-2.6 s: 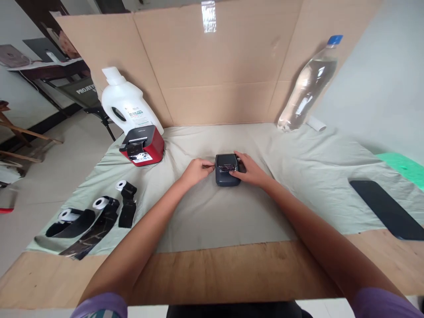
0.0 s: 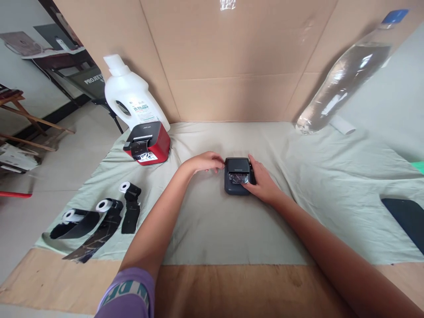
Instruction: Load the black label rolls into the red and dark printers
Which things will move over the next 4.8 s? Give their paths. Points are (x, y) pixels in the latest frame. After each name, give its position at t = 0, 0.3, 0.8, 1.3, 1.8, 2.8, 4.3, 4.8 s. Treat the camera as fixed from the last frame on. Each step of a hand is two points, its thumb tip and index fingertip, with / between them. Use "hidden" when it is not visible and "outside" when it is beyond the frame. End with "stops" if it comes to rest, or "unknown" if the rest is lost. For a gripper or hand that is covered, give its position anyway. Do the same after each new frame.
thin black label roll: hidden hidden hidden hidden (238, 176) (239, 168) (162, 179) (159, 193)
black label roll with white core: (131, 202) (131, 202) (131, 202) (131, 202) (131, 202) (131, 202) hidden (240, 171)
left hand: (224, 168)/(227, 168) (228, 164)/(232, 159) (226, 167)/(232, 157) (229, 166)/(231, 160) (228, 152)/(229, 161) (239, 165)/(243, 160) (156, 165)/(157, 153) (242, 164)/(237, 156)
right hand: (242, 181)/(247, 154) (243, 181)/(247, 154) (242, 181)/(250, 153) (242, 181)/(251, 152) (240, 181)/(251, 150) (241, 179)/(251, 150) (242, 174)/(246, 152) (247, 165)/(243, 156)

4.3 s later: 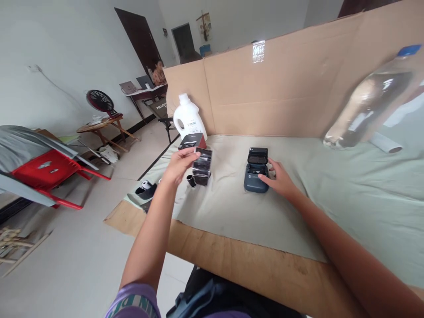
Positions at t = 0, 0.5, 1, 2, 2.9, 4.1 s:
thin black label roll: (200, 168) (197, 179) stops
black label roll with white core: hidden (258, 169) (257, 172) (256, 179) (254, 182) (266, 181)
left hand: (201, 154)/(201, 150) (259, 165)/(257, 160) (254, 169)/(254, 161) (249, 190)/(257, 189) (250, 193)/(259, 192) (250, 192)/(250, 166)
right hand: (259, 174)/(265, 158) (265, 168)/(262, 161) (263, 168)/(257, 165) (264, 159)/(264, 148) (259, 172)/(259, 163) (259, 173)/(259, 163)

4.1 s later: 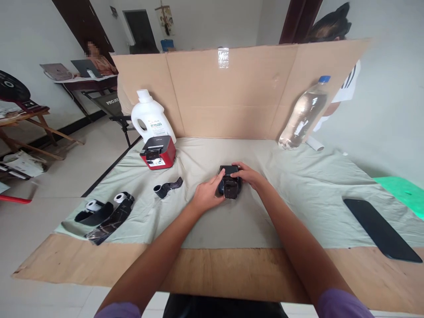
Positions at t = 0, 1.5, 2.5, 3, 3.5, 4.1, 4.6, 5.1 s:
dark portable label printer: (229, 180) (238, 170) (294, 159) stops
red and black label printer: (158, 153) (158, 153) (158, 153) (160, 152) (167, 146) (232, 161) stops
left hand: (224, 195)/(224, 168) (235, 185)/(236, 165) (266, 161)/(268, 151) (142, 148)/(143, 150) (154, 144)/(155, 141) (226, 170)/(217, 147) (224, 171)/(216, 153) (215, 165)/(219, 164)

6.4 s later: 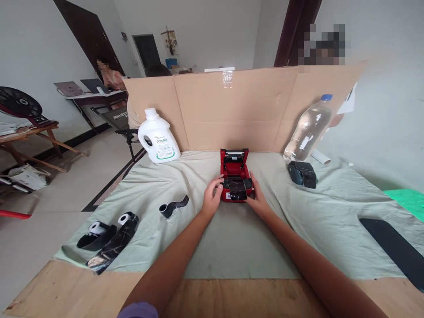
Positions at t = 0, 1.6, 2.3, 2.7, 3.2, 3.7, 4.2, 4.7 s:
thin black label roll: (172, 208) (172, 208) (166, 205) (190, 191) (234, 176) (235, 178) stops
black label roll with long tail: (237, 186) (134, 211) (151, 212) stops
right hand: (243, 192)/(247, 173) (139, 204)/(128, 199) (154, 207)/(149, 204) (180, 182)/(185, 179) (236, 166)/(238, 167) (234, 166)/(232, 169) (247, 152)/(248, 151) (247, 153)/(248, 157)

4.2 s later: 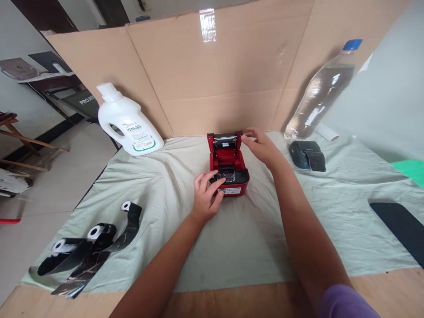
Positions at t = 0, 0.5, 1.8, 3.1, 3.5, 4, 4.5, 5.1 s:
red and black label printer: (228, 166) (228, 169) (229, 170) (228, 172) (229, 172) (228, 170) (228, 172) (149, 154)
left hand: (220, 190)/(224, 180) (226, 189)/(227, 179) (213, 184)/(214, 171) (212, 185)/(214, 175) (213, 184)/(215, 171) (212, 182)/(216, 174) (213, 178)/(214, 165) (135, 157)/(137, 147)
right hand: (240, 137)/(241, 135) (240, 138)/(242, 143) (244, 161)/(239, 150) (243, 163)/(237, 152) (243, 159)/(234, 151) (240, 164)/(236, 149) (240, 175)/(236, 157) (148, 172)/(150, 135)

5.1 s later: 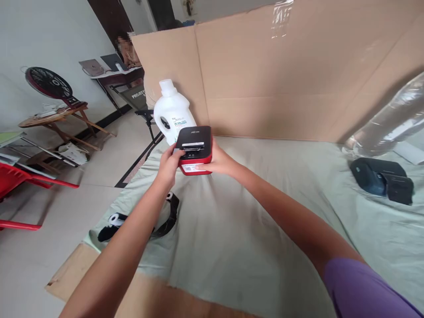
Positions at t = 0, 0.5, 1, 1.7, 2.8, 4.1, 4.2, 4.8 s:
dark portable label printer: (381, 179) (381, 179) (381, 179) (378, 172) (273, 191) stops
red and black label printer: (195, 150) (185, 153) stops
left hand: (185, 151)/(185, 142) (175, 152)/(174, 147) (246, 199)/(249, 187) (294, 243)/(291, 217) (308, 288)/(314, 252) (261, 183)/(257, 187) (261, 184)/(257, 186) (258, 185)/(257, 187)

